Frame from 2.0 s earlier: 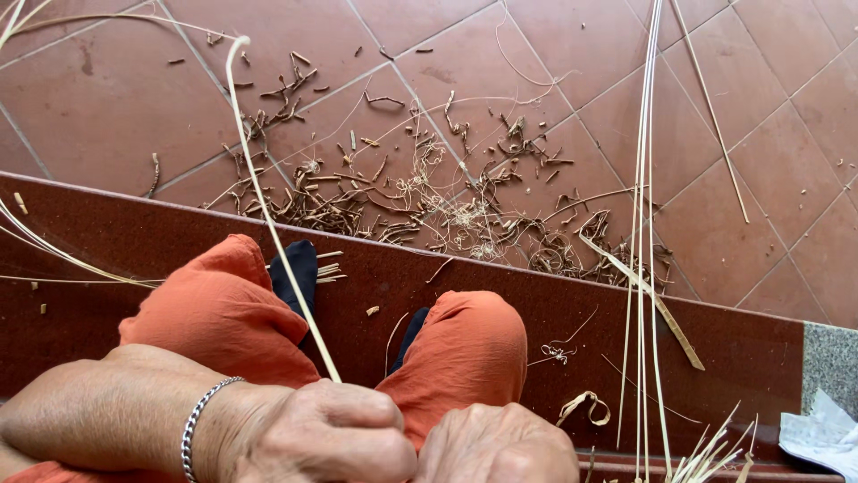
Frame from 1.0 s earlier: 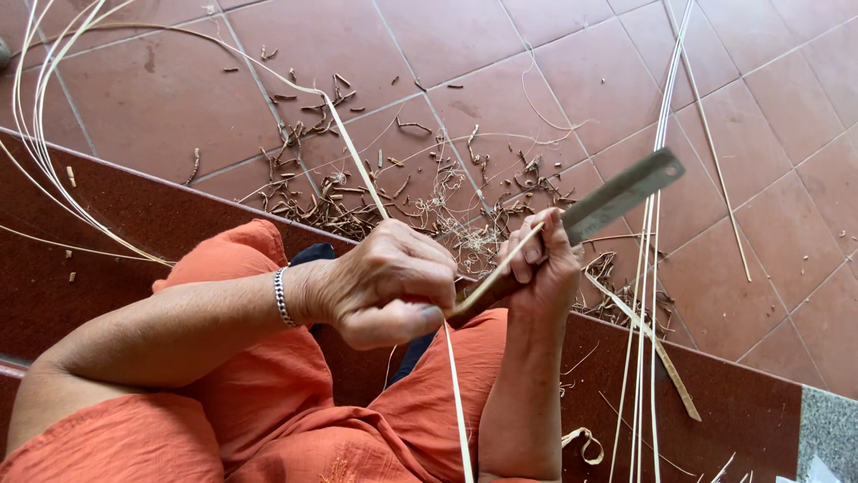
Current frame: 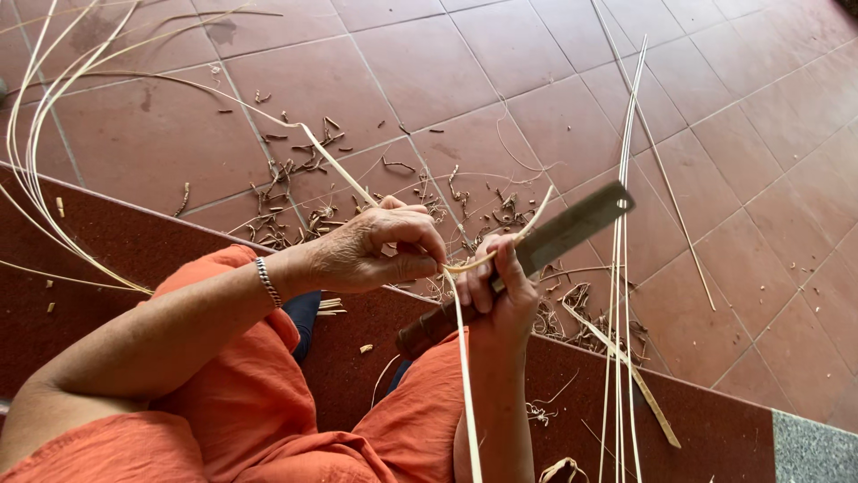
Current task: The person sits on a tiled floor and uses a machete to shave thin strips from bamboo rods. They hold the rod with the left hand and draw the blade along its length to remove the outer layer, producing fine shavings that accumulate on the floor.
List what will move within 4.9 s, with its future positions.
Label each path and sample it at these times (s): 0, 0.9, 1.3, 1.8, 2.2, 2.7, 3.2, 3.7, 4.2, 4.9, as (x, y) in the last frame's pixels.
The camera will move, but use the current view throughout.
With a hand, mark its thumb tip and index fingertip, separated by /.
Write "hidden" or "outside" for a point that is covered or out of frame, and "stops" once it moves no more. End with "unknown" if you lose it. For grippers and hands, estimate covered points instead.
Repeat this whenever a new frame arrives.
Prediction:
machete with wooden handle: (523, 263) (508, 217) (520, 217) (516, 230) (508, 257) (533, 315) outside (593, 291) (570, 255) (577, 250)
long thin bamboo strip: (442, 267) (398, 204) (391, 182) (442, 190) (458, 246) (453, 322) (265, 376) (416, 299) (428, 259) (419, 241)
left hand: (436, 273)/(439, 268) (400, 203)/(393, 217) (390, 181)/(389, 197) (438, 195)/(436, 188) (456, 248)/(450, 240) (430, 333)/(436, 318) (333, 482)/(343, 449) (402, 296)/(411, 294) (413, 271)/(421, 266) (408, 245)/(415, 237)
right hand: (515, 247)/(499, 253) (503, 184)/(495, 188) (524, 179)/(518, 181) (526, 214)/(500, 199) (507, 235)/(491, 222) (516, 312)/(498, 313) outside (596, 280)/(574, 284) (575, 229)/(565, 230) (597, 226)/(578, 221)

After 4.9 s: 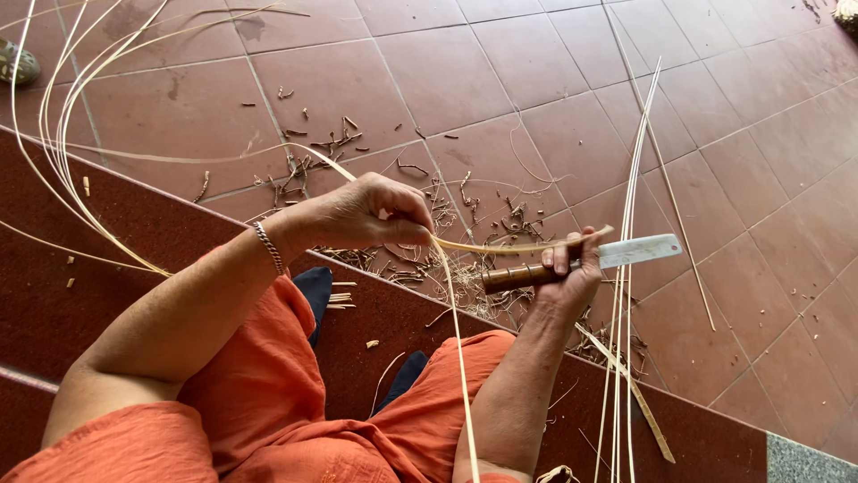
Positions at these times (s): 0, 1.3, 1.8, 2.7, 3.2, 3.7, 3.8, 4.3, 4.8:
machete with wooden handle: (587, 260) (521, 227) (532, 220) (505, 219) (579, 354) outside (635, 463) (613, 292) (571, 247)
long thin bamboo strip: (436, 241) (439, 205) (429, 190) (448, 187) (464, 373) (281, 347) (306, 304) (448, 307) (452, 271)
left hand: (428, 244)/(435, 237) (434, 210)/(438, 208) (428, 197)/(432, 196) (445, 190)/(446, 189) (429, 360)/(423, 347) (326, 460)/(322, 438) (360, 439)/(360, 410) (437, 306)/(436, 291) (440, 272)/(447, 263)
right hand: (608, 238)/(589, 232) (517, 192)/(509, 190) (524, 185)/(520, 187) (495, 194)/(486, 186) (526, 355)/(509, 349) (548, 469)/(507, 478) (567, 461)/(524, 467) (603, 282)/(584, 278) (570, 228)/(569, 226)

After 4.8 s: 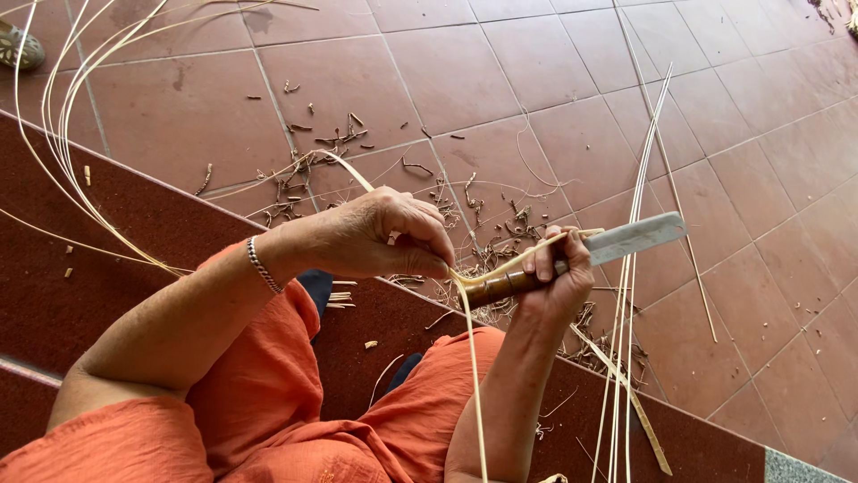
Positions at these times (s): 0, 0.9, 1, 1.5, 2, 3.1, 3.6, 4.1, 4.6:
machete with wooden handle: (576, 255) (561, 272) (546, 269) (525, 229) (524, 223) (523, 224) (525, 243) outside (635, 355)
long thin bamboo strip: (454, 275) (451, 220) (456, 229) (453, 216) (444, 204) (429, 177) (473, 237) (299, 371) (446, 381)
left hand: (443, 278)/(450, 268) (436, 219)/(440, 214) (439, 225)/(441, 220) (439, 219)/(448, 218) (435, 212)/(443, 212) (425, 182)/(430, 185) (467, 244)/(471, 237) (335, 432)/(337, 450) (442, 377)/(435, 351)
right hand: (577, 235)/(575, 233) (541, 255)/(531, 224) (513, 250)/(502, 233) (523, 202)/(508, 203) (514, 187)/(505, 190) (533, 185)/(510, 177) (507, 231)/(494, 225) outside (577, 354)/(564, 347)

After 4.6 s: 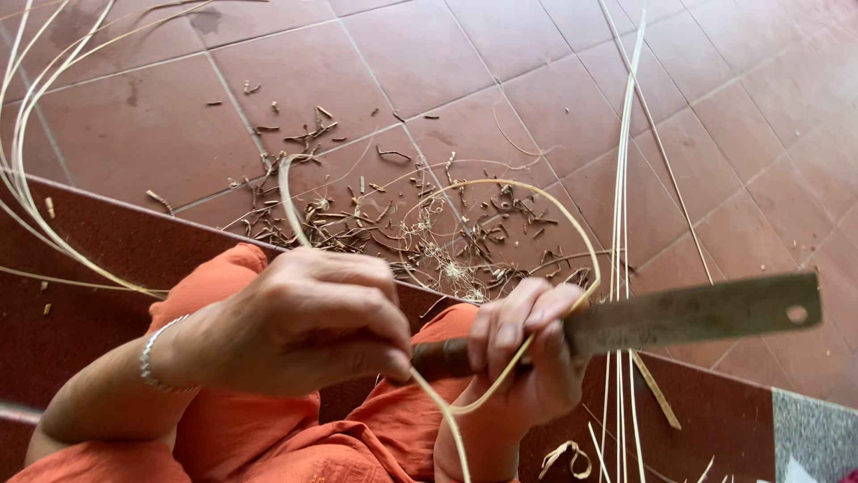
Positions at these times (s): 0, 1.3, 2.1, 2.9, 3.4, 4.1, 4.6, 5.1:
machete with wooden handle: (610, 326) (546, 221) (504, 215) (482, 200) (481, 193) (481, 188) (469, 202) (471, 200)
long thin bamboo strip: (418, 378) (420, 233) (414, 196) (407, 186) (394, 174) (366, 159) (420, 189) (398, 143)
left hand: (410, 376)/(400, 350) (403, 240)/(406, 233) (401, 202)/(392, 193) (391, 188)/(392, 183) (381, 178)/(378, 174) (360, 162)/(354, 161) (414, 196)/(413, 187) (381, 147)/(373, 143)
right hand: (552, 332)/(539, 327) (544, 189)/(534, 192) (479, 208)/(471, 190) (464, 180)/(462, 178) (466, 165)/(464, 163) (467, 157)/(462, 155) (441, 189)/(435, 180) (464, 174)/(446, 168)

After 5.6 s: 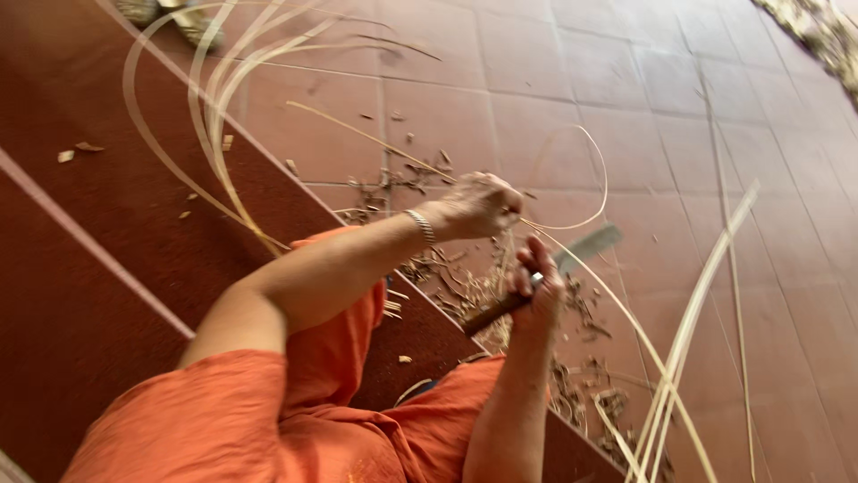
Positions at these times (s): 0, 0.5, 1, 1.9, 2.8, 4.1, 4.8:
machete with wooden handle: (544, 275) (591, 332) outside (674, 400) (598, 306) (592, 294) (622, 328)
long thin bamboo strip: (524, 221) (537, 305) (638, 414) (531, 415) (514, 311) (546, 262) (599, 251)
left hand: (510, 213)/(506, 220) (531, 302)/(523, 295) outside/(454, 462) (524, 415)/(500, 378) (507, 292)/(498, 281) (524, 264)/(534, 262) (449, 166)/(460, 198)
right hand: (553, 250)/(534, 240) (576, 320)/(567, 303) outside (642, 387)/(630, 382) (593, 277)/(593, 280) (596, 256)/(593, 257) (631, 292)/(626, 294)

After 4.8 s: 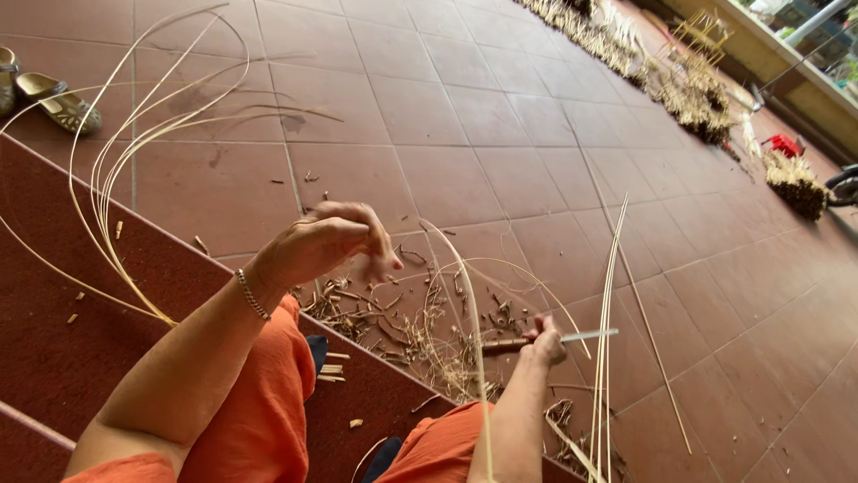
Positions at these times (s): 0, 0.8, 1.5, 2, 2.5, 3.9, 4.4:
machete with wooden handle: (550, 341) (471, 293) (436, 298) (480, 296) (474, 292) (485, 296) (456, 291)
long thin bamboo strip: (516, 275) (446, 269) (451, 269) (429, 262) (436, 263) (445, 261) (445, 269)
left hand: (365, 227)/(379, 254) (427, 267)/(432, 267) (423, 276)/(425, 272) (368, 256)/(370, 256) (360, 233)/(364, 224) (336, 242)/(343, 238) (385, 264)/(398, 239)
right hand: (550, 307)/(547, 309) (495, 283)/(464, 260) (442, 288)/(442, 271) (489, 286)/(490, 272) (481, 281)/(482, 271) (497, 286)/(496, 279) (464, 279)/(465, 277)

